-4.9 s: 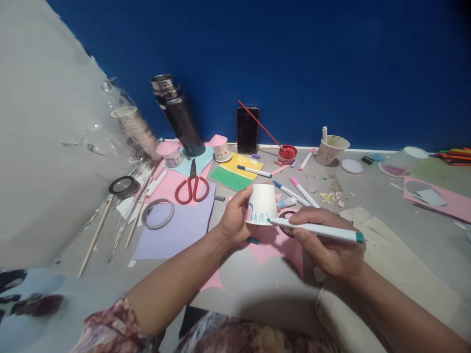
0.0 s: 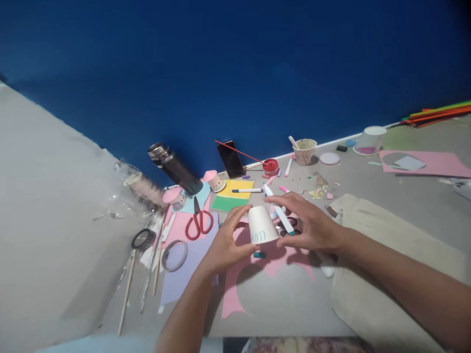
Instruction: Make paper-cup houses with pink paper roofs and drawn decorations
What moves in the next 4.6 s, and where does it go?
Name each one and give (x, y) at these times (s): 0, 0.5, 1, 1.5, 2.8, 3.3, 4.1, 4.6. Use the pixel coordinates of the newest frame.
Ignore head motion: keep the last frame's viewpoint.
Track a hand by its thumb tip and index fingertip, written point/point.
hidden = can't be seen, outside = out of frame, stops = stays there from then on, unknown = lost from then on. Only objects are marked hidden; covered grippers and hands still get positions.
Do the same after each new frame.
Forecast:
white paper cup with drawn grass and door: (261, 225) (258, 217) (255, 217) (257, 218) (258, 219) (256, 219) (255, 218) (262, 225)
white marker with teal end: (279, 211) (299, 215) (296, 222) (292, 223) (296, 220) (298, 217) (307, 204) (281, 209)
left hand: (261, 243)/(253, 205) (258, 236)/(248, 202) (253, 235)/(246, 201) (255, 238)/(249, 202) (254, 238)/(249, 203) (255, 238)/(247, 202) (255, 239)/(245, 202) (261, 252)/(253, 204)
right hand: (275, 236)/(265, 199) (284, 217)/(278, 219) (284, 226)/(281, 224) (281, 229)/(278, 225) (285, 224)/(281, 223) (287, 221)/(284, 221) (295, 208)/(287, 204) (275, 244)/(268, 203)

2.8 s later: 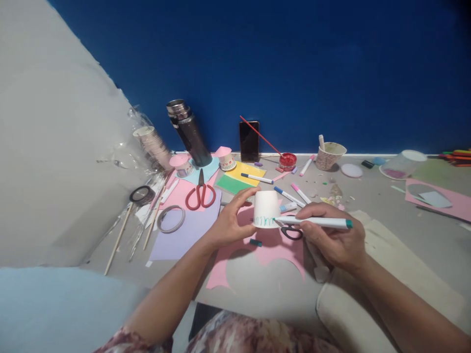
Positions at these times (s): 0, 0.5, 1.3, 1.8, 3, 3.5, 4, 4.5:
white paper cup with drawn grass and door: (266, 209) (266, 208) (265, 207) (274, 216) (261, 206) (264, 208) stops
white marker with teal end: (314, 222) (318, 219) (333, 209) (299, 206) (311, 216) (299, 223) (306, 218) (309, 219)
left hand: (257, 226)/(262, 190) (259, 226)/(261, 189) (261, 227)/(258, 188) (267, 242)/(268, 192) (257, 223)/(258, 190) stops
right hand: (300, 221)/(296, 219) (304, 219)/(301, 219) (317, 209)/(310, 202) (282, 238)/(286, 196) (302, 216)/(300, 217) (291, 224)/(290, 223) (296, 219)/(294, 220) (301, 218)/(299, 219)

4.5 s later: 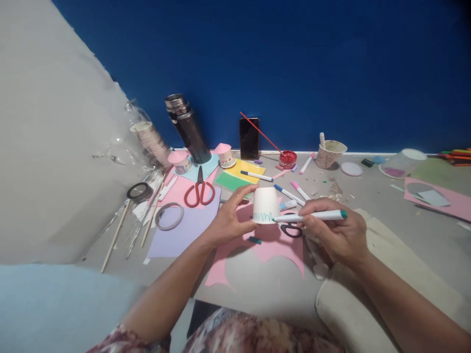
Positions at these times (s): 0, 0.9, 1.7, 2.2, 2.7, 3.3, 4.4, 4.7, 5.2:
white paper cup with drawn grass and door: (265, 206) (266, 204) (268, 219) (267, 207) (269, 210) stops
white marker with teal end: (311, 217) (323, 199) (290, 203) (320, 212) (314, 224) (314, 226) (321, 224) (324, 222) (327, 219)
left hand: (259, 224)/(261, 187) (262, 227)/(260, 189) (266, 246)/(269, 196) (260, 224)/(263, 189) (262, 229)/(266, 194) (261, 230)/(267, 193) (265, 229)/(266, 190) stops
right hand: (302, 215)/(300, 216) (310, 203)/(306, 194) (284, 231)/(282, 197) (320, 205)/(309, 206) (301, 224)/(298, 225) (304, 223)/(299, 225) (313, 221)/(305, 224) (315, 220)/(308, 220) (316, 217)/(312, 218)

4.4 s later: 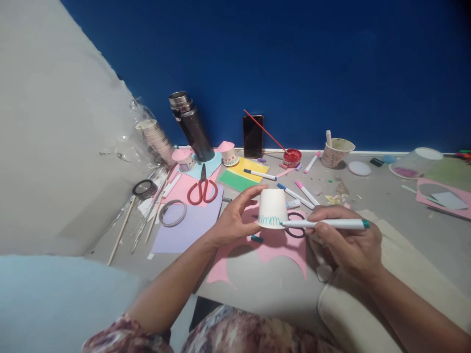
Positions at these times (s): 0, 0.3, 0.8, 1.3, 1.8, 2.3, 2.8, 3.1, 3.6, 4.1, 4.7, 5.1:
white paper cup with drawn grass and door: (272, 209) (272, 208) (273, 208) (272, 208) (280, 217) (281, 223) (273, 209) (274, 211) (274, 210) (275, 211) (274, 216) (272, 216)
white marker with teal end: (325, 225) (328, 223) (332, 220) (333, 218) (314, 204) (304, 209) (333, 227) (331, 222) (335, 223) (341, 222) (322, 230) (324, 229)
left hand: (267, 228)/(268, 189) (267, 229)/(267, 188) (268, 230)/(267, 189) (267, 229)/(264, 189) (275, 243)/(274, 197) (271, 244)/(279, 199) (269, 234)/(268, 191) (271, 235)/(271, 192) (270, 235)/(269, 192) (269, 234)/(270, 193) (268, 236)/(275, 199) (270, 236)/(275, 199)
right hand: (317, 222)/(309, 224) (319, 221)/(312, 221) (321, 218)/(315, 218) (324, 217)/(317, 220) (293, 240)/(301, 196) (286, 247)/(293, 199) (319, 225)/(313, 226) (318, 222)/(310, 221) (324, 222)/(315, 224) (329, 220)/(320, 225) (308, 232)/(301, 228) (310, 229)/(305, 228)

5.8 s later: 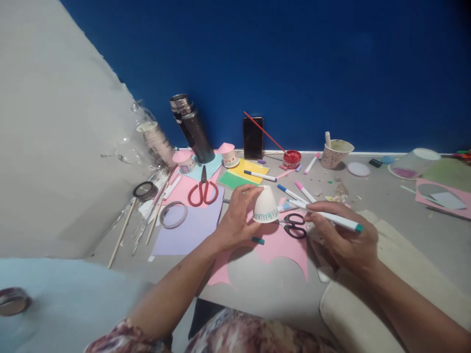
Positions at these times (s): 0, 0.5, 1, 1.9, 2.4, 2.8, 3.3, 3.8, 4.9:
white paper cup with drawn grass and door: (265, 204) (253, 192) (258, 200) (258, 200) (258, 200) (258, 200) (257, 201) (262, 213) (286, 218)
white marker with teal end: (325, 215) (314, 212) (318, 209) (308, 230) (305, 238) (304, 235) (278, 240) (267, 223) (267, 223)
teal marker cap: (258, 240) (258, 240) (258, 240) (250, 227) (264, 236) (272, 237) (258, 246) (256, 242) (256, 242)
left hand: (259, 219)/(265, 191) (253, 203)/(251, 182) (248, 229)/(246, 231) (255, 228)/(253, 225) (270, 236)/(268, 237) (278, 240)/(276, 240) (257, 207)/(252, 184) (258, 198)/(260, 197) (286, 245)/(277, 199)
right hand: (313, 215)/(307, 213) (306, 213)/(299, 210) (311, 211)/(305, 210) (306, 227)/(296, 231) (296, 235)/(290, 239) (295, 226)/(288, 235) (283, 235)/(274, 226) (286, 236)/(289, 193) (296, 249)/(285, 199)

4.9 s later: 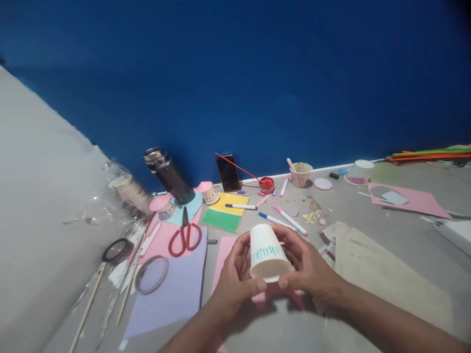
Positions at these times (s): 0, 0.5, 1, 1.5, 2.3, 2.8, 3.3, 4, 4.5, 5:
white paper cup with drawn grass and door: (267, 252) (262, 256) (271, 249) (265, 250) (257, 243) (233, 224) (234, 230) (239, 235) (239, 235) (230, 227)
left hand: (267, 286)/(257, 233) (268, 283)/(258, 236) (274, 294)/(257, 229) (256, 265)/(253, 235) (251, 268)/(237, 223) (234, 243)/(222, 215) (237, 246)/(224, 216) (234, 244)/(231, 223) (231, 247)/(232, 224) (227, 242)/(217, 217)
right hand: (278, 287)/(264, 230) (275, 280)/(262, 226) (285, 279)/(259, 226) (275, 270)/(264, 228) (279, 280)/(265, 225) (290, 224)/(289, 228) (271, 238)/(272, 242) (287, 224)/(283, 226) (283, 233)/(277, 232) (281, 226)/(281, 230)

